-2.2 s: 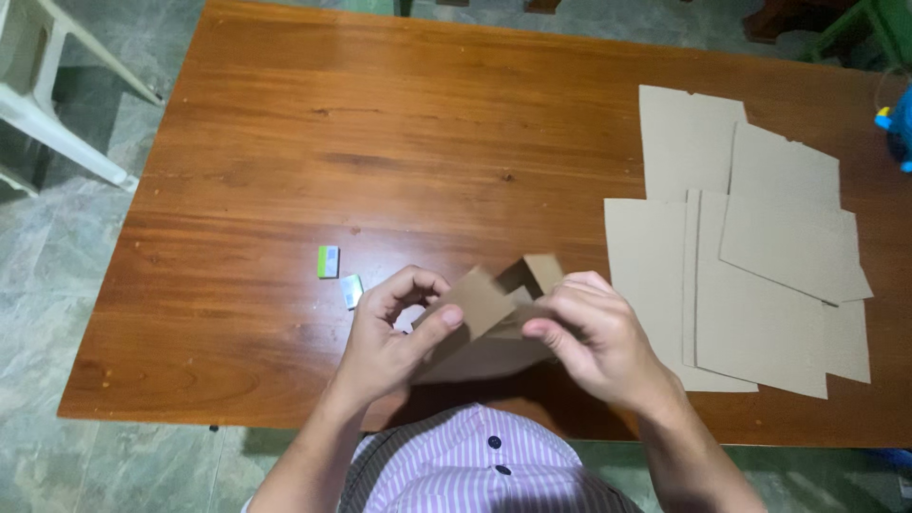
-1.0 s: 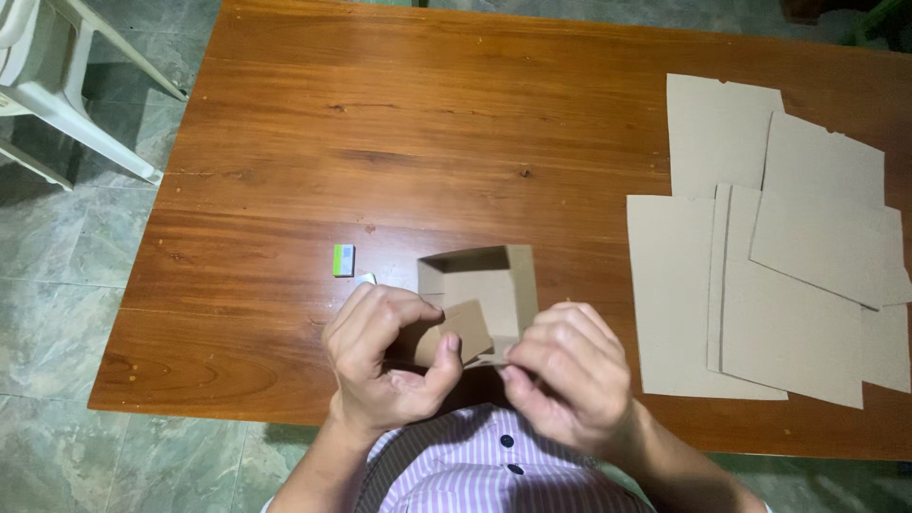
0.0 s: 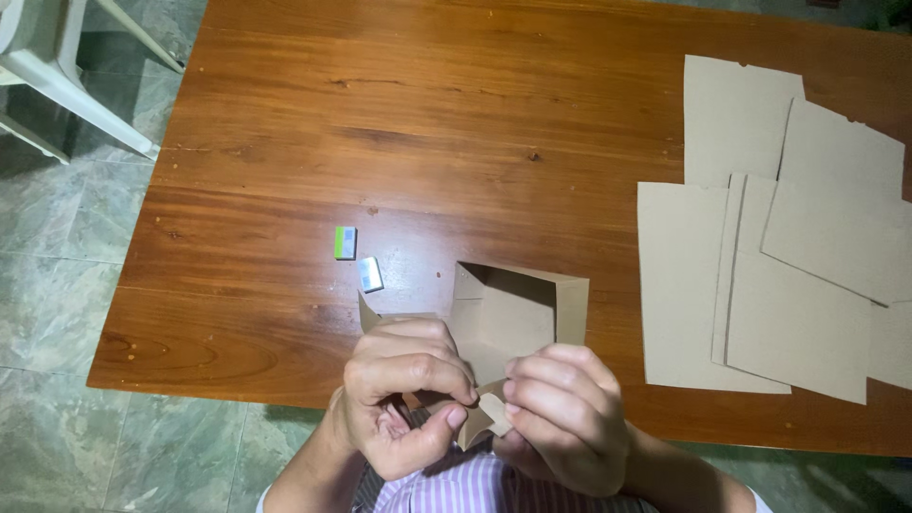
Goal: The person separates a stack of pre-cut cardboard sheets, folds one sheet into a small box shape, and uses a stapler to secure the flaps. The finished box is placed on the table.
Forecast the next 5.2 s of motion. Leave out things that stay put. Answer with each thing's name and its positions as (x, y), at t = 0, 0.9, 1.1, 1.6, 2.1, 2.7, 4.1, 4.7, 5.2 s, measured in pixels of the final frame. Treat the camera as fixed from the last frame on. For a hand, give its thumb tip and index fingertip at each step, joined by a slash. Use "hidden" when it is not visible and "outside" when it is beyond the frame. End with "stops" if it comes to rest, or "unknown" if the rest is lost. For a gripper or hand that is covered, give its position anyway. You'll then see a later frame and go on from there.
brown cardboard box: (496, 335) (496, 325) (488, 326) (501, 314) (510, 312) (491, 302) (480, 276) (483, 319) (478, 352)
left hand: (454, 408)/(462, 397) (464, 432)/(477, 414) (458, 432)/(486, 411) (469, 429)/(489, 418) (478, 446)/(493, 434) (466, 385)/(476, 368) (503, 353)/(472, 290) (490, 370)/(478, 308) (472, 369)/(471, 350)
right hand: (489, 436)/(512, 409) (507, 400)/(499, 376) (503, 398)/(489, 402) (499, 397)/(494, 406) (506, 402)/(505, 406) (489, 392)/(483, 360) (494, 303)/(486, 305) (513, 318)/(491, 346) (493, 384)/(493, 359)

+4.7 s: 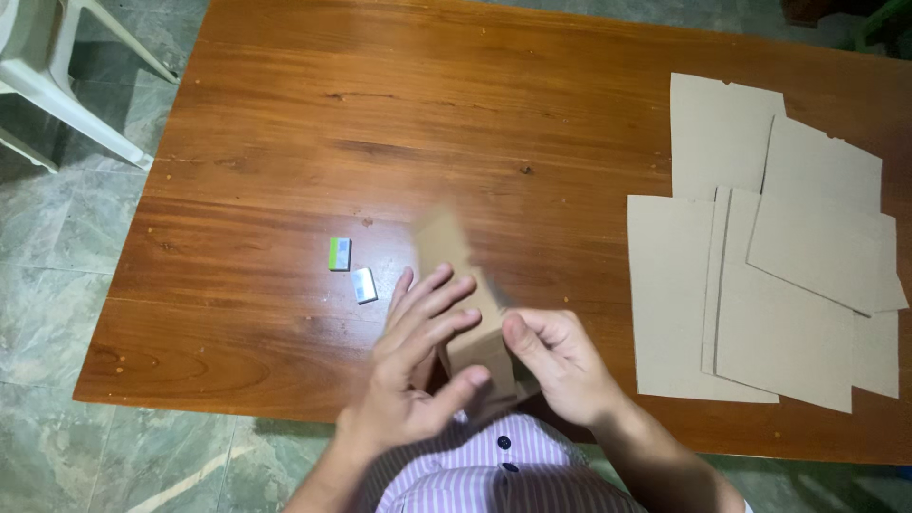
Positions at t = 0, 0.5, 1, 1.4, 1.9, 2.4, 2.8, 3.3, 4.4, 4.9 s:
brown cardboard box: (477, 325) (472, 359) (469, 367) (458, 369) (424, 366) (438, 357) (448, 331) (455, 312) (484, 320) (469, 313)
blue and metal stapler: hidden (522, 329) (522, 329) (522, 329) (535, 344) (465, 407) (468, 391) (449, 404) (475, 355) (525, 412)
left hand: (484, 376)/(473, 314) (467, 376)/(466, 357) (448, 374)/(463, 330) (414, 364)/(439, 319) (375, 366)/(413, 315) (443, 385)/(462, 331) (419, 359)/(426, 271) (405, 323)/(367, 230) (420, 358)/(398, 292) (416, 344)/(411, 312)
right hand: (507, 324)/(486, 352) (487, 390)/(487, 365) (486, 362)/(485, 344) (542, 309)/(534, 289) (530, 343)/(531, 308) (463, 452)/(437, 373) (448, 418)/(465, 379) (441, 427)/(443, 369) (468, 389)/(476, 312) (537, 443)/(524, 353)

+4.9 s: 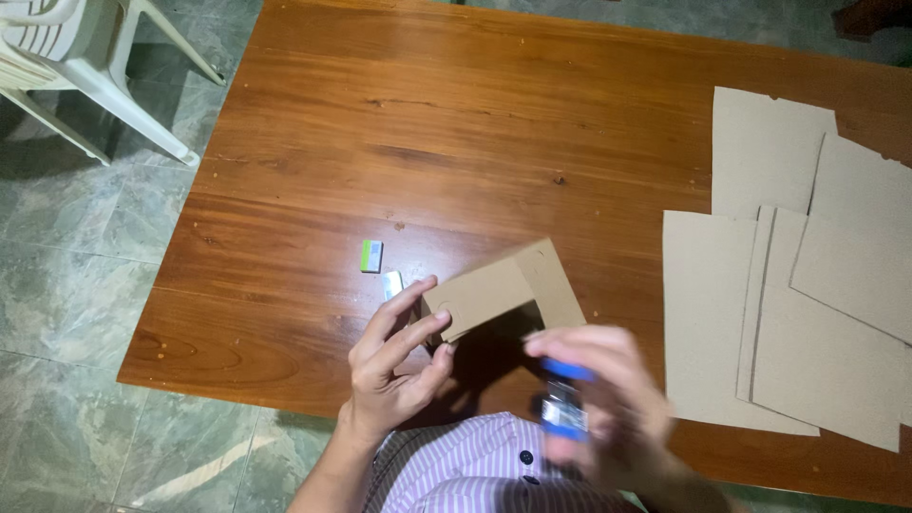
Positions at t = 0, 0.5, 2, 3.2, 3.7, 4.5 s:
brown cardboard box: (499, 313) (506, 299) (524, 296) (445, 327) (478, 336) (474, 327)
blue and metal stapler: (564, 402) (500, 375) (496, 370) (609, 340) stops
left hand: (446, 342)/(442, 310) (456, 359)/(462, 325) (465, 357)/(465, 345) (369, 346)/(401, 315) (449, 394)/(424, 332) (438, 309)/(407, 307)
right hand: (569, 439)/(556, 352) (517, 359)/(482, 351) (493, 383)/(479, 338) (549, 366)/(560, 307) (539, 373)/(544, 327) (513, 315)/(515, 303)

